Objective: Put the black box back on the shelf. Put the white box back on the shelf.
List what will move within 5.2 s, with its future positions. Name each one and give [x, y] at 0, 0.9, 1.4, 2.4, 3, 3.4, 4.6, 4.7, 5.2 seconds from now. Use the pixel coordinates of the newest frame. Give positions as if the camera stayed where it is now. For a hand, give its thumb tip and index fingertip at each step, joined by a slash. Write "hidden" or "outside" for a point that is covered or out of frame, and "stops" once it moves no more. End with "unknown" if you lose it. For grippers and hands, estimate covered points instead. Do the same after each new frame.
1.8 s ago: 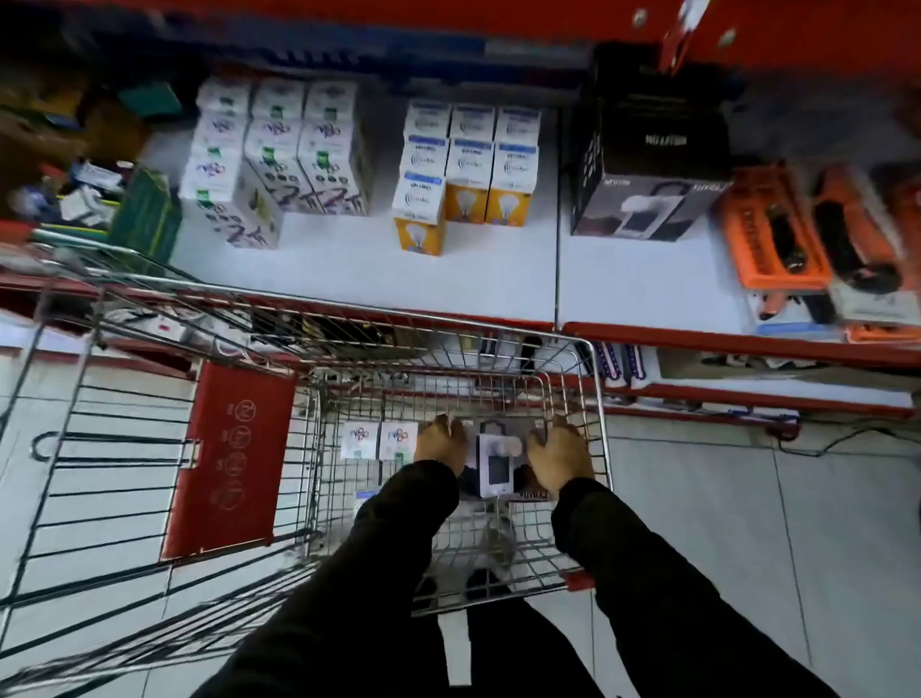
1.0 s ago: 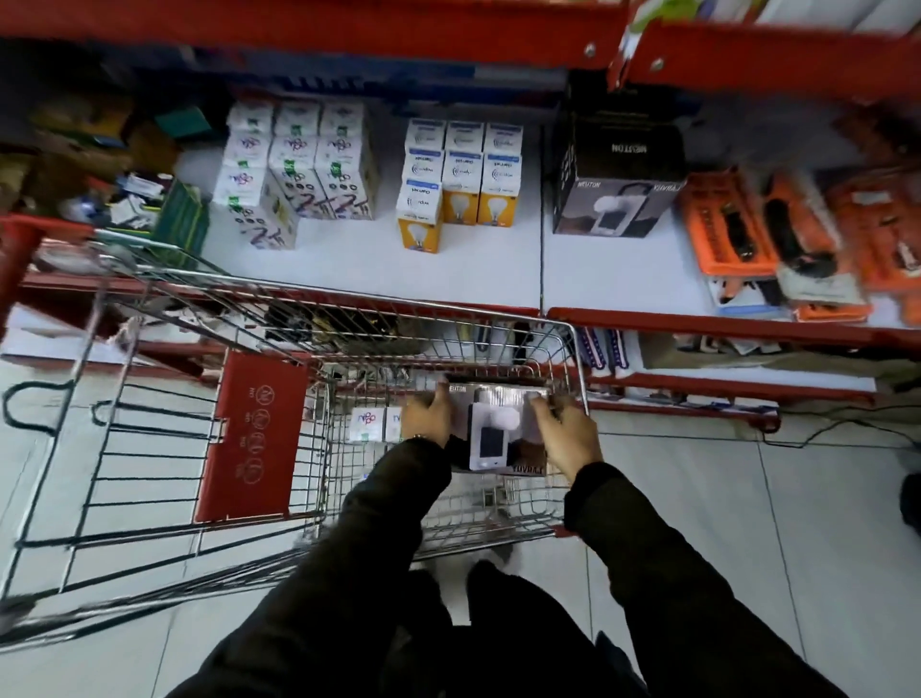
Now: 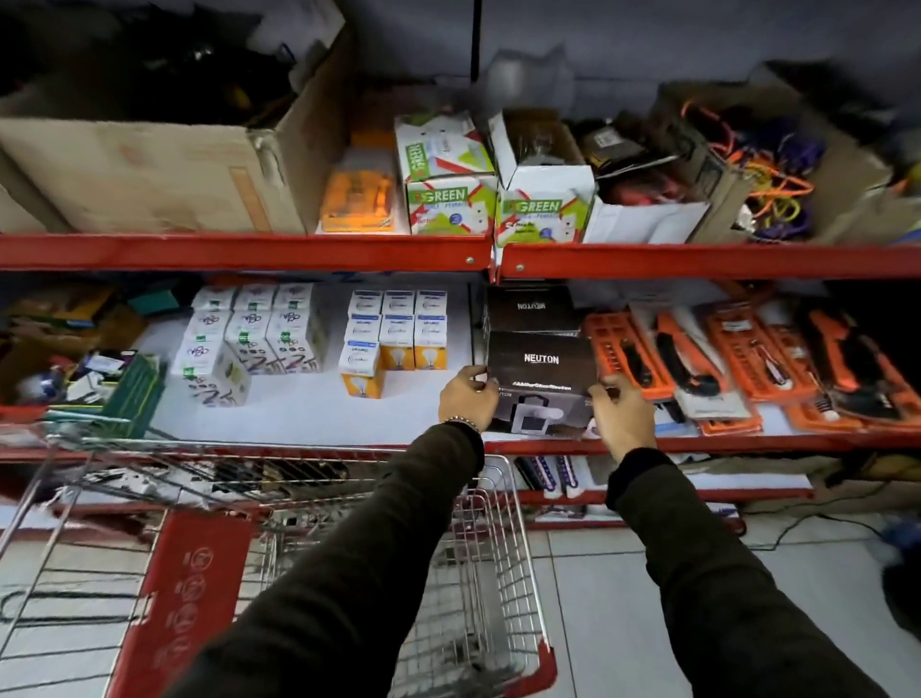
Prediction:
white Nippo bulb box: [311, 578] [311, 578] [310, 573] [306, 563] [240, 462] [241, 378] stops
white Nippo bulb box: [344, 574] [344, 574] [344, 574] [334, 555] [285, 462] [280, 378] [289, 375] stops
left hand: [493, 380]/[487, 373] [461, 409]/[456, 381] [323, 541]/[315, 518] [287, 593]/[298, 547] [237, 491]/[235, 427] [218, 399]/[234, 350] [248, 488]/[263, 461] [260, 521]/[275, 495] [330, 680]/[332, 621]
right hand: [593, 387]/[591, 386] [517, 408]/[529, 378] [369, 539]/[371, 501] [326, 588]/[336, 526] [261, 500]/[279, 433] [269, 409]/[274, 355] [302, 488]/[303, 460] [311, 519]/[313, 488] [362, 655]/[352, 614]

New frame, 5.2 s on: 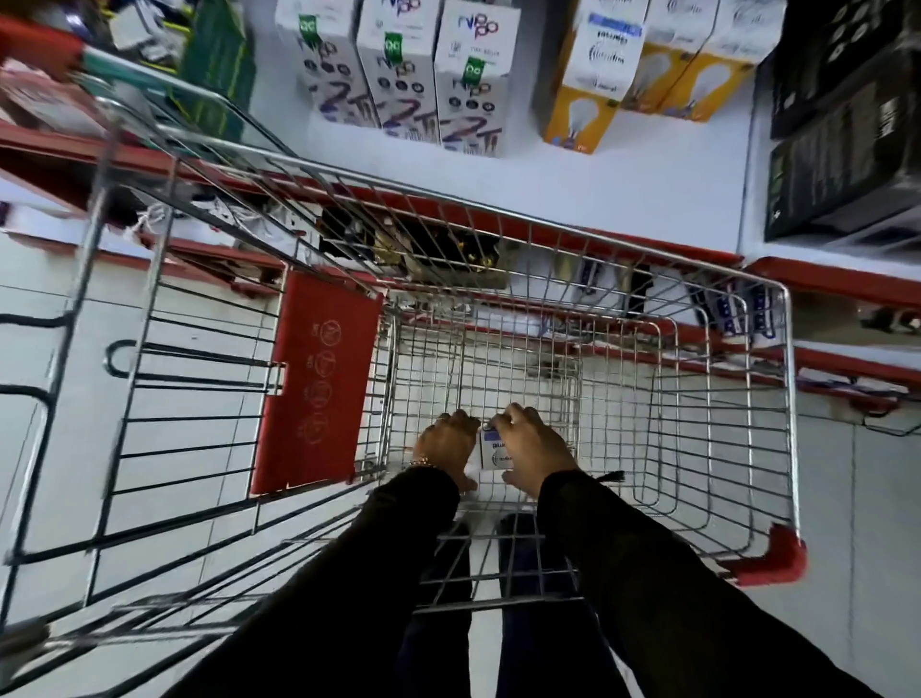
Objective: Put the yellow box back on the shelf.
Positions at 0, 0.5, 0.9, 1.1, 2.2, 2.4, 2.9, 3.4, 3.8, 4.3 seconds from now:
yellow bulb box with white and blue top: [469, 449] [495, 416] [584, 346] [667, 263] [710, 78] [673, 103] [664, 80] stops
yellow bulb box with white and blue top: [495, 448] [547, 417] [659, 347] [746, 272] [741, 120] [718, 133] [732, 87] [728, 95] stops
left hand: [473, 483]/[470, 426] [495, 438]/[499, 392] [601, 388]/[595, 320] [683, 305]/[692, 206] [719, 84]/[700, 86] [679, 94]/[667, 165] [682, 49]/[654, 112] [626, 77]/[605, 158] [441, 56]/[453, 132] [413, 79]/[365, 44]
right hand: [510, 469]/[497, 425] [549, 452]/[546, 388] [638, 407]/[654, 323] [733, 326]/[763, 232] [779, 107]/[789, 98] [743, 127]/[714, 155] [746, 92]/[733, 107] [728, 107]/[709, 136] [589, 77]/[578, 111] [483, 42]/[482, 54]

